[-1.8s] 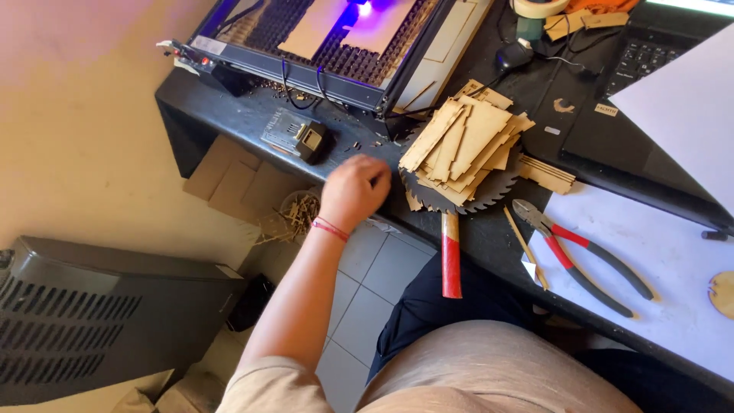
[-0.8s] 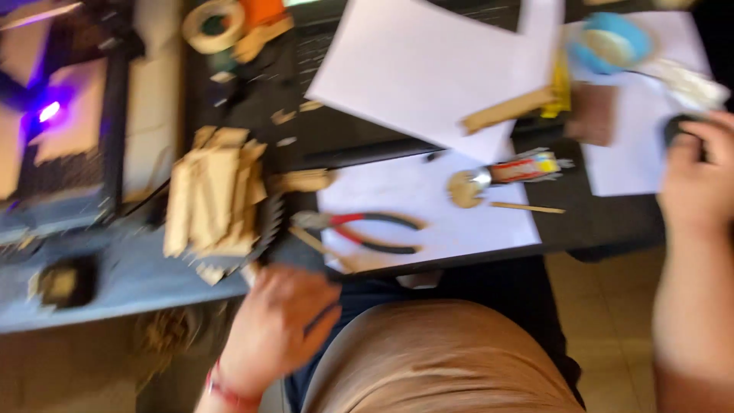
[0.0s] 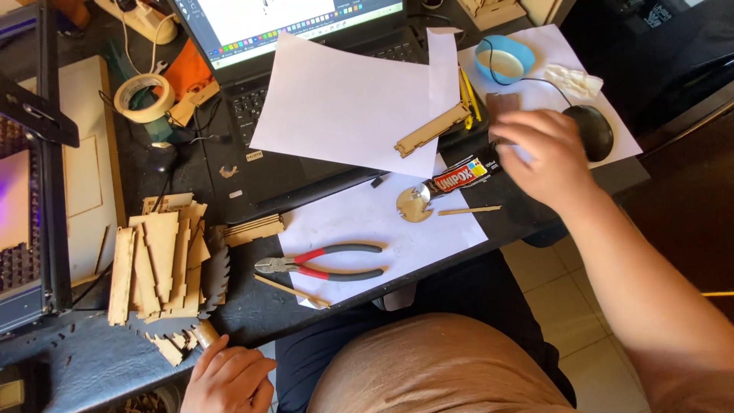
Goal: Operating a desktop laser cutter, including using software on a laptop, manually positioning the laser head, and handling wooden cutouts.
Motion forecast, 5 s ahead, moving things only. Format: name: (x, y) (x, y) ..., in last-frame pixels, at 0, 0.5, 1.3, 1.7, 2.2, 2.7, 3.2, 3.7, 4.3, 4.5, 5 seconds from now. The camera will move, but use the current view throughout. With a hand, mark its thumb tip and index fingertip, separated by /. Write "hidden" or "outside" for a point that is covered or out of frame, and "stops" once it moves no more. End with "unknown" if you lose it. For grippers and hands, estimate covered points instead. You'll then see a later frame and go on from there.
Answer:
white paper sheet: (346, 109) (346, 109) (346, 109) (346, 109) (347, 105) (340, 124) (316, 127) (326, 120) (321, 116) (324, 111) (328, 114)
notched wooden strip: (431, 130) (430, 133) (426, 119) (422, 97) (455, 112) (440, 128) (448, 140) (470, 111) (441, 141) (437, 126) (442, 115)
narrow folded white paper strip: (444, 67) (444, 67) (444, 67) (444, 67) (444, 67) (444, 67) (444, 67) (428, 78) (407, 78) stops
left hand: (260, 371)/(275, 370) (257, 377)/(270, 376) (284, 362)/(297, 358) (295, 322)/(294, 315) (366, 183)/(353, 137) (331, 183)/(330, 172) (321, 182)/(325, 189) (330, 176)/(334, 179) (329, 171)/(335, 174) (329, 168)/(335, 170) (276, 228)/(287, 210)
right hand: (501, 143)/(493, 128) (449, 134)/(436, 121) (449, 123)/(439, 112) (442, 106)/(433, 96) (470, 129)/(458, 99) (460, 133)/(454, 121) (465, 137)/(459, 127) (474, 110)/(476, 107) (452, 135)/(449, 135) (452, 124)/(447, 125) (447, 122)/(443, 110)

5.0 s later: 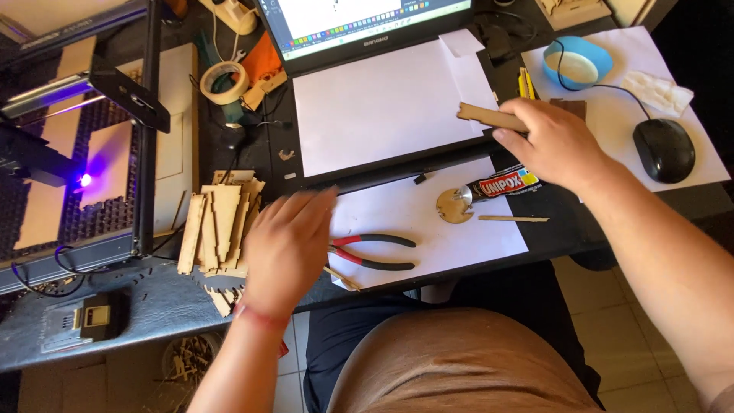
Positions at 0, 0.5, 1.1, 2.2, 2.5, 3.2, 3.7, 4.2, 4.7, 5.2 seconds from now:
notched wooden strip: (497, 118) (466, 106) (459, 110) stops
red and black cutting pliers: (358, 250) (358, 250) (354, 252) (273, 313) (160, 356) (170, 334) (167, 325) (161, 316) stops
black wired mouse: (664, 149) hidden hidden hidden hidden (657, 146) (660, 146) (655, 154) (655, 154) (648, 148)
left hand: (321, 209)/(332, 194) (315, 321)/(320, 306) (311, 281)/(326, 268) (283, 333)/(300, 329) (179, 366)/(200, 394) (156, 337)/(170, 352) (156, 326)/(176, 357) (146, 315)/(162, 352) unknown
right hand: (500, 127)/(498, 113) (474, 112)/(465, 95) (387, 288)/(368, 232) (320, 337)/(297, 288) (299, 383)/(265, 315) (629, 164)/(625, 147) (640, 152)/(649, 128) (640, 160)/(643, 134) (640, 162)/(650, 128) (630, 158)/(646, 128)

